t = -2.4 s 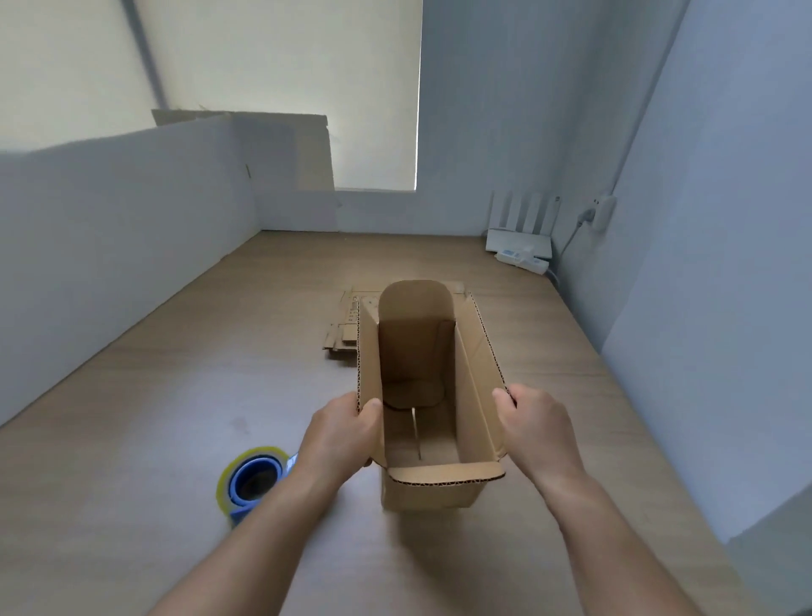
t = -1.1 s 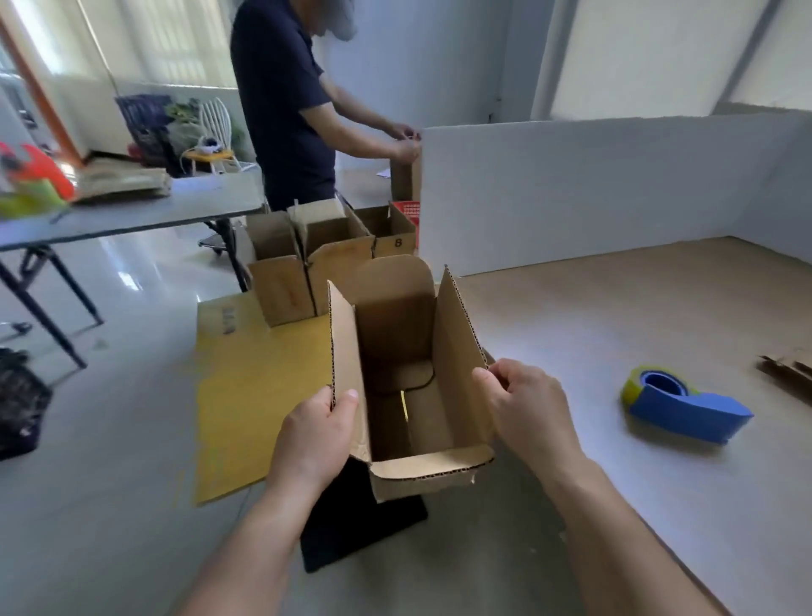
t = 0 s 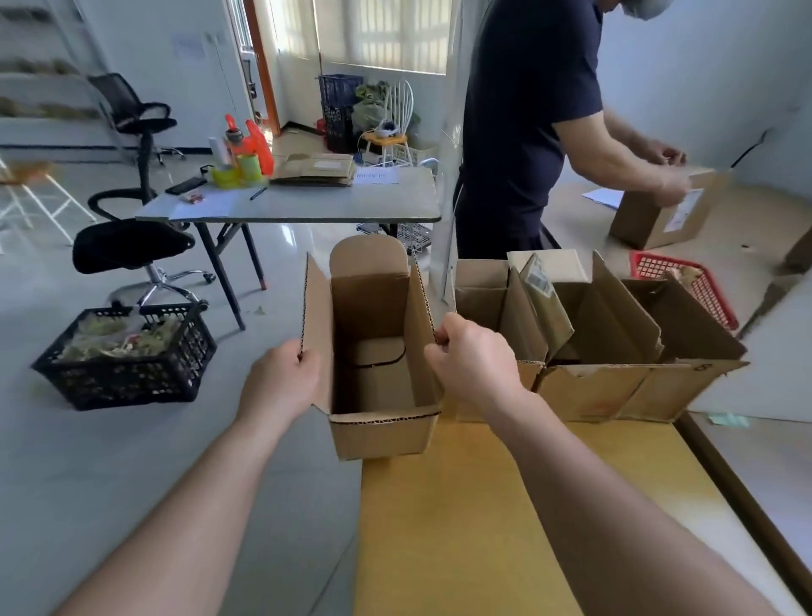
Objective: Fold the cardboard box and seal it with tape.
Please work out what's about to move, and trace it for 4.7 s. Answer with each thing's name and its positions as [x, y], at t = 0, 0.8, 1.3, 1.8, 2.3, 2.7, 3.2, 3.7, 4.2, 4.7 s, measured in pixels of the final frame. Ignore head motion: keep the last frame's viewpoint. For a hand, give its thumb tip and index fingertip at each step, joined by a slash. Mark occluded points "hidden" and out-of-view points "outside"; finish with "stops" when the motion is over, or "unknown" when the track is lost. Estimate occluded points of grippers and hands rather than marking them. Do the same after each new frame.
open cardboard box with rounded flaps: [374, 356] [399, 325] [404, 339] [452, 400] hidden hidden hidden hidden hidden hidden
left hand: [301, 351]/[295, 372] [370, 313]/[369, 314] [402, 328]/[379, 304] [718, 609]/[672, 548] outside unknown
right hand: [435, 339]/[443, 340] [465, 322]/[471, 306] [466, 320]/[482, 324] outside unknown

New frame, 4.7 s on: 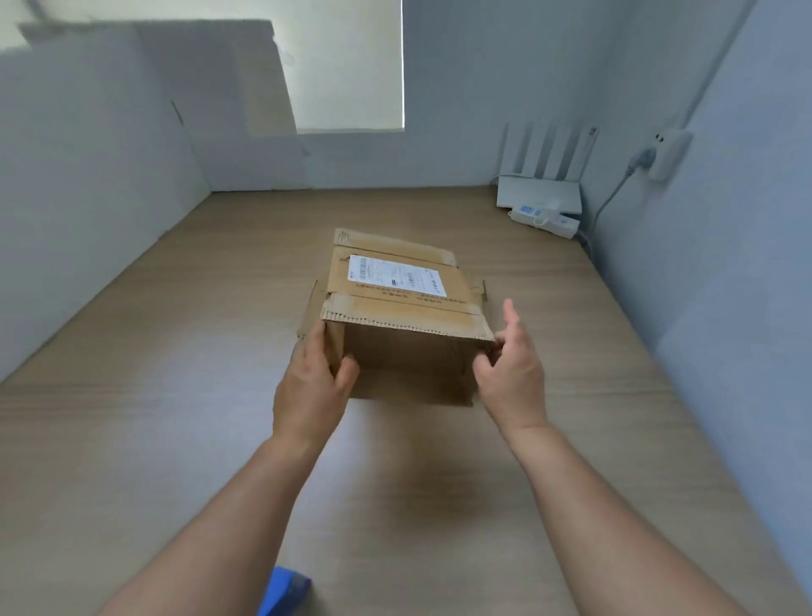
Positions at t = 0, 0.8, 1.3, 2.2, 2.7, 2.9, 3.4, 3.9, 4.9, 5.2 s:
printed cardboard box with white label: [403, 318] [460, 589] [439, 562] [444, 583] [425, 576] [437, 583] [436, 566] [433, 567] [437, 589] outside
blue tape dispenser with tape roll: [282, 593] [282, 593] [282, 593] [282, 593] [282, 593] [282, 593] [282, 593] [216, 611] [374, 595] [378, 589]
left hand: [348, 350]/[329, 319] [357, 574]/[348, 549] [376, 566]/[330, 493] [350, 536]/[336, 537] [346, 543]/[332, 546] [355, 550]/[346, 553] [310, 551]/[285, 503] [278, 606]/[200, 598] outside/[376, 566] outside/[382, 553]
right hand: [480, 351]/[508, 299] [527, 523]/[533, 515] [499, 525]/[564, 381] [532, 510]/[536, 462] [494, 527]/[504, 481] [512, 545]/[521, 495] [517, 533]/[524, 486] [511, 532]/[518, 482] [507, 531]/[518, 480] [459, 571]/[452, 550]

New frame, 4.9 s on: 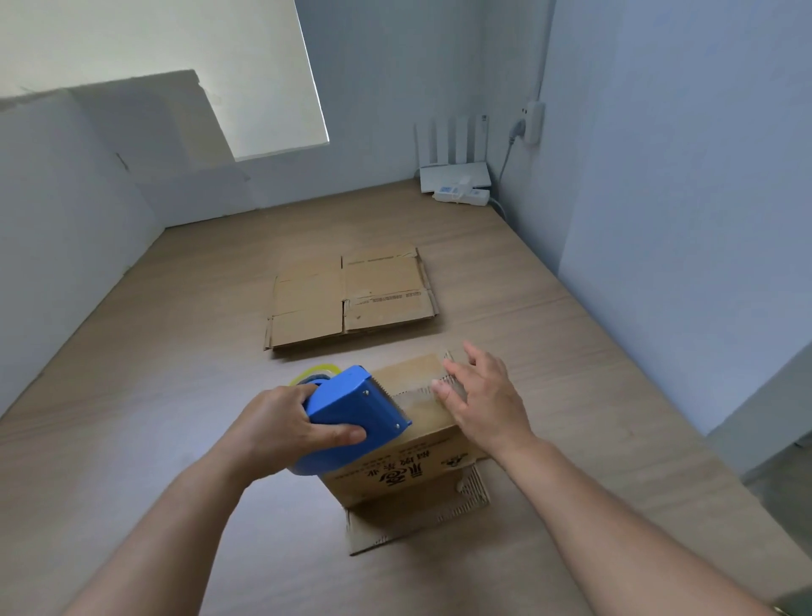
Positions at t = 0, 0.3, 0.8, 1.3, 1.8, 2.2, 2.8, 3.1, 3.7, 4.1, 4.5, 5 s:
printed cardboard box with white label: [406, 451] [408, 457] [408, 457] [408, 457] [408, 457] [415, 452] [410, 455] [400, 449] [379, 452] stops
blue tape dispenser with tape roll: [345, 419] [348, 416] [348, 404] [345, 416] [369, 406] [381, 398] [367, 394] [260, 425] [136, 509] [177, 526] [191, 496] [182, 507]
left hand: [360, 431]/[345, 407] [363, 430]/[349, 404] [385, 390]/[336, 399] [390, 391]/[337, 405] [408, 386]/[355, 397] [410, 382]/[356, 394] [415, 384]/[357, 392] [348, 408]/[311, 434] [252, 480]/[235, 519] [237, 490]/[204, 510] [247, 490]/[220, 503] [291, 433]/[296, 448]
right hand: [436, 378]/[443, 351] [399, 392]/[392, 380] [435, 363]/[436, 386] [472, 374]/[474, 397] [488, 381]/[492, 392] [464, 380]/[473, 405] [449, 365]/[455, 384] [442, 369]/[452, 390] [442, 369]/[450, 390] [445, 368]/[454, 392] [445, 371]/[450, 395] [443, 372]/[447, 395]

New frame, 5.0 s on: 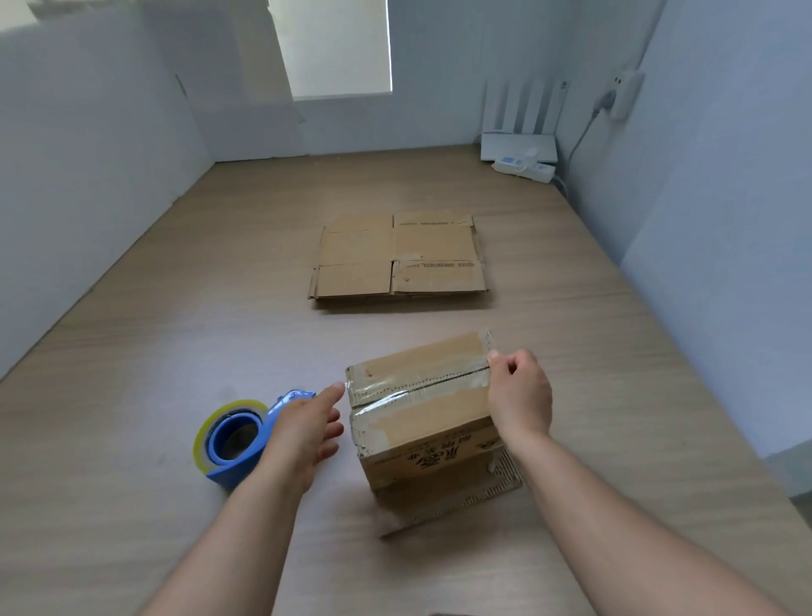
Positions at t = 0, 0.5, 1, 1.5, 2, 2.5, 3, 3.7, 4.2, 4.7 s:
printed cardboard box with white label: [429, 419] [422, 418] [417, 420] [404, 429] [403, 425] [404, 426] [410, 419] [415, 394] [416, 387] [410, 374]
left hand: [339, 385]/[339, 400] [331, 378]/[333, 394] [342, 310]/[349, 329] [295, 403]/[303, 424] [319, 446]/[326, 463] [359, 375]/[291, 384] [345, 406]/[316, 381] [415, 452]/[371, 426] [342, 419]/[322, 392] [300, 423]/[272, 437]
right hand: [501, 349]/[502, 373] [492, 350]/[492, 371] [480, 350]/[484, 368] [466, 352]/[470, 373] [469, 352]/[472, 372] [414, 363]/[472, 357] [453, 332]/[471, 363] [402, 425]/[406, 370] [418, 440]/[408, 381] [413, 425]/[407, 364]

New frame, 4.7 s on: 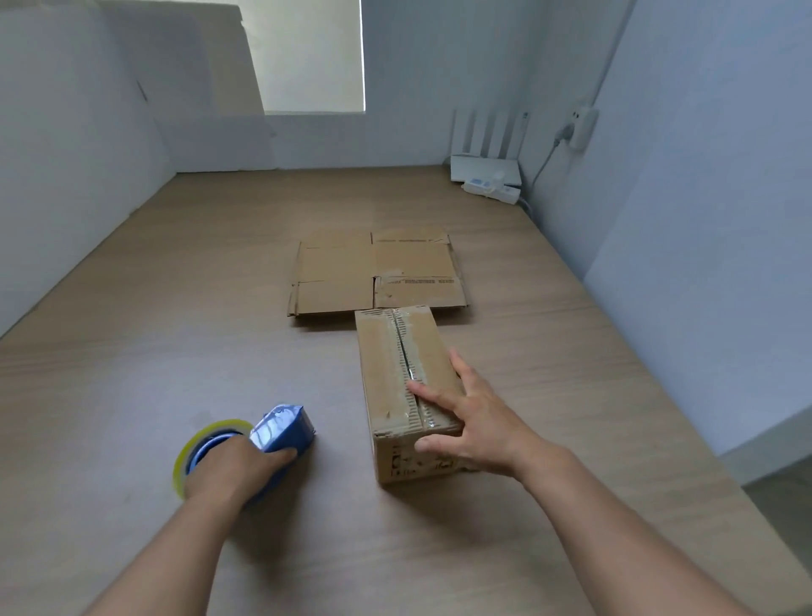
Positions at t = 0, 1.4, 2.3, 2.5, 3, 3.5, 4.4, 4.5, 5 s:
printed cardboard box with white label: [410, 391] [403, 393] [403, 393] [403, 393] [403, 393] [403, 393] [396, 391] [395, 393] [389, 395]
blue tape dispenser with tape roll: [244, 452] [319, 418] [316, 429] [309, 430] [210, 452] [253, 442] [273, 455] [256, 452] [230, 474]
left hand: [288, 448]/[258, 465] [321, 435]/[330, 406] [326, 437]/[327, 419] [323, 438]/[319, 422] [253, 436]/[232, 450] [318, 404]/[260, 436] [334, 417]/[285, 441] [322, 414]/[272, 444] [269, 444]/[238, 461]
right hand: [414, 443]/[404, 381] [376, 356]/[381, 357] [378, 359]/[374, 369] [383, 364]/[385, 370] [478, 382]/[479, 396] [482, 399]/[480, 412] [443, 396]/[455, 414] stops

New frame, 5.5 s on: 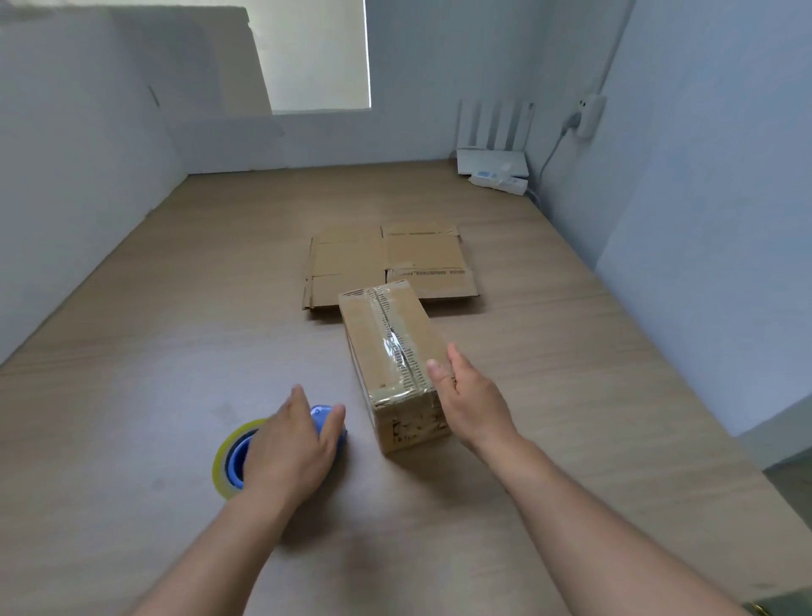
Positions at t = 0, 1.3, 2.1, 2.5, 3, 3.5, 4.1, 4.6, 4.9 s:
printed cardboard box with white label: [397, 365] [419, 366] [410, 357] [410, 360] [419, 366] [473, 387] [506, 382] [454, 367] [441, 359]
left hand: [336, 403]/[300, 396] [387, 417]/[386, 346] [379, 411]/[382, 347] [388, 410]/[349, 349] [424, 448]/[405, 402] [395, 362]/[361, 332] [485, 379]/[427, 369] [447, 376]/[411, 351] [425, 371]/[398, 342]
right hand: [432, 359]/[449, 338] [471, 381]/[439, 345] [453, 412]/[440, 362] [430, 404]/[430, 360] [398, 396]/[431, 352] [491, 411]/[470, 326] [538, 345]/[526, 305] [451, 350]/[442, 324] [445, 391]/[429, 341]

